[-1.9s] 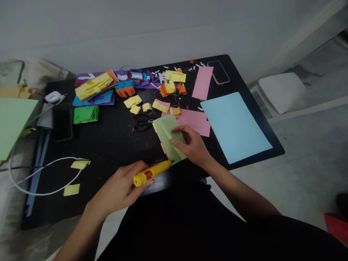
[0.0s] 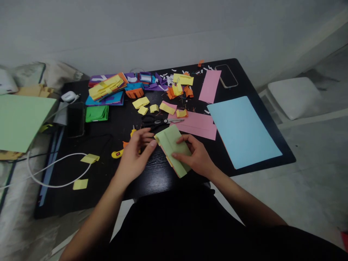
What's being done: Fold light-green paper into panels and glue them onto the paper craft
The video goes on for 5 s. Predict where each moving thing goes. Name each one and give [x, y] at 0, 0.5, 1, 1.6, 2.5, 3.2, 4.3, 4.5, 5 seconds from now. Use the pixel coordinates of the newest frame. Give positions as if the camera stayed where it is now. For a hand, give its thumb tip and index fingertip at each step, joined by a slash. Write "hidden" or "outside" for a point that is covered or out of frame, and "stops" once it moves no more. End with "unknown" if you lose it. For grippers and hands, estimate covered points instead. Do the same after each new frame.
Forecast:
left hand: [153, 142]/[150, 131] [163, 153]/[159, 146] [161, 169]/[172, 160] [172, 175]/[174, 160] [167, 171]/[171, 159] [167, 173]/[172, 161] [158, 158]/[155, 147] [164, 158]/[158, 145] [169, 154]/[158, 140]
right hand: [173, 156]/[178, 144] [180, 157]/[175, 157] [190, 169]/[176, 164] [188, 175]/[180, 164] [187, 179]/[183, 163] [183, 174]/[178, 164] [186, 151]/[182, 143] [186, 148]/[176, 149] [178, 155]/[175, 150]

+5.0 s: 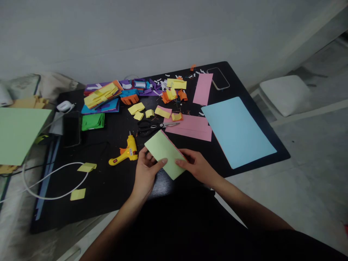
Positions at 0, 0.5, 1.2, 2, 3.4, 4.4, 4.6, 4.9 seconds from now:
yellow hot glue gun: [128, 152] [128, 152] [128, 152] [128, 152] [130, 150] [133, 171] stops
multicolored paper craft with light-green covers: [166, 154] [172, 164] stops
left hand: [166, 158]/[154, 145] [158, 162]/[157, 154] [159, 162]/[160, 159] [162, 162]/[162, 160] [128, 161]/[131, 151] [133, 177]/[129, 180] stops
right hand: [175, 159]/[171, 154] [179, 156]/[176, 147] [181, 159]/[178, 154] [180, 157]/[175, 154] [181, 168]/[166, 161] stops

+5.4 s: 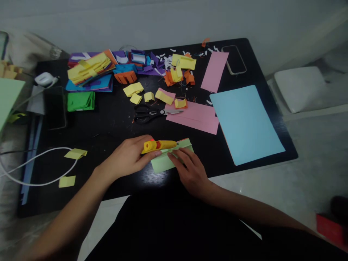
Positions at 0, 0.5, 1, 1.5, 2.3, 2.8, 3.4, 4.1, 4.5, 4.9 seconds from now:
yellow hot glue gun: [159, 145] [172, 141] [150, 149] [146, 151] [121, 147] stops
left hand: [160, 150]/[152, 153] [173, 147]/[165, 149] [152, 154]/[146, 157] [146, 158]/[142, 160] [117, 156]/[118, 141] [173, 174]/[169, 152] [168, 173]/[163, 151] stops
right hand: [178, 163]/[167, 153] [178, 164]/[167, 154] [178, 163]/[167, 154] [178, 163]/[167, 153] [180, 161]/[168, 151] [178, 161]/[169, 150] [179, 164]/[177, 144] [179, 163]/[178, 143] [179, 163]/[176, 145] [172, 165]/[172, 146]

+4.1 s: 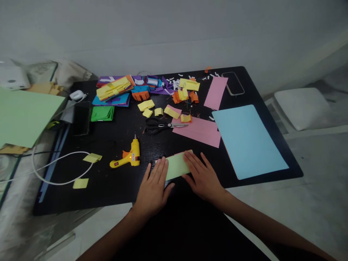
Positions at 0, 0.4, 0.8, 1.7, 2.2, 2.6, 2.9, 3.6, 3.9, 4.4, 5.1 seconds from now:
multicolored paper craft with light-green covers: [175, 165] [175, 165] [176, 165] [175, 165] [176, 165] [172, 163] [171, 159] [169, 162] [172, 161] [178, 164] [179, 164]
left hand: [171, 182]/[169, 161] [172, 182]/[169, 161] [173, 182]/[169, 161] [172, 182]/[170, 161] [156, 180]/[154, 158] [154, 178]/[147, 156] [168, 172]/[155, 147] [170, 162]/[169, 148] [167, 168]/[168, 154] [169, 167]/[170, 162] [167, 170]/[168, 160]
right hand: [183, 173]/[183, 154] [183, 173]/[181, 155] [177, 175]/[177, 156] [184, 172]/[181, 155] [171, 181]/[164, 158] [168, 177]/[166, 149] [168, 170]/[170, 145] [177, 168]/[175, 147] [180, 167]/[178, 164] [186, 167]/[182, 161] [187, 173]/[184, 158]

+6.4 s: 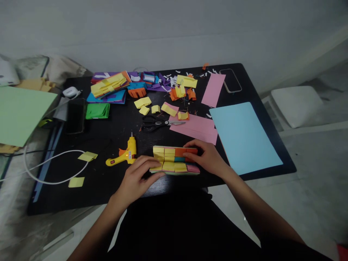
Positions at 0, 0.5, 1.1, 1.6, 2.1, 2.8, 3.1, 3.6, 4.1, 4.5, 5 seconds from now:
yellow hot glue gun: [127, 154] [127, 154] [127, 154] [127, 154] [127, 154] [127, 154] [127, 154] [127, 154] [130, 151] [113, 163] [139, 172]
multicolored paper craft with light-green covers: [175, 161] [176, 165] [172, 169] [177, 165] [174, 166] [173, 158] [173, 157] [173, 157] [172, 154] [171, 151] [173, 151]
left hand: [163, 173]/[162, 166] [160, 163]/[163, 160] [169, 164]/[170, 163] [165, 164]/[166, 160] [171, 170]/[168, 166] [171, 164]/[169, 156] [171, 162]/[170, 156] [165, 164]/[163, 150] [126, 160]/[126, 148] [119, 174]/[122, 161] [137, 182]/[140, 172]
right hand: [184, 153]/[183, 148] [185, 167]/[183, 166] [172, 169]/[176, 168] [175, 170]/[181, 159] [177, 176]/[183, 157] [185, 165]/[176, 165] [186, 164]/[175, 163] [184, 162]/[178, 165] [182, 158]/[176, 160] [181, 154]/[175, 156] [180, 153]/[175, 155]

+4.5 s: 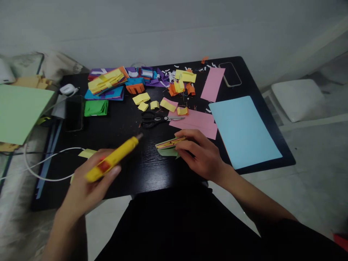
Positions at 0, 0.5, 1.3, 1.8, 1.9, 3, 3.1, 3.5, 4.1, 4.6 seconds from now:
yellow hot glue gun: [113, 159] [139, 166] [140, 162] [108, 165] [97, 163] [129, 146] stops
multicolored paper craft with light-green covers: [170, 146] [172, 145] [173, 145] [172, 147] [172, 148] [173, 168] [173, 168] [173, 168] [173, 171] [173, 164]
left hand: [119, 169]/[122, 156] [138, 175]/[140, 166] [139, 171]/[137, 165] [110, 171]/[112, 162] [105, 167]/[107, 159] [169, 149]/[166, 150] [169, 148]/[168, 150] [170, 147]/[167, 144] [169, 149]/[166, 146] [171, 143]/[165, 137]
right hand: [181, 148]/[174, 150] [180, 147]/[174, 149] [180, 148]/[175, 149] [177, 148]/[174, 141] [173, 149]/[171, 140] [168, 149]/[170, 143] [169, 148]/[170, 143] [170, 147]/[171, 143] [170, 150]/[170, 145] [176, 148]/[177, 140]

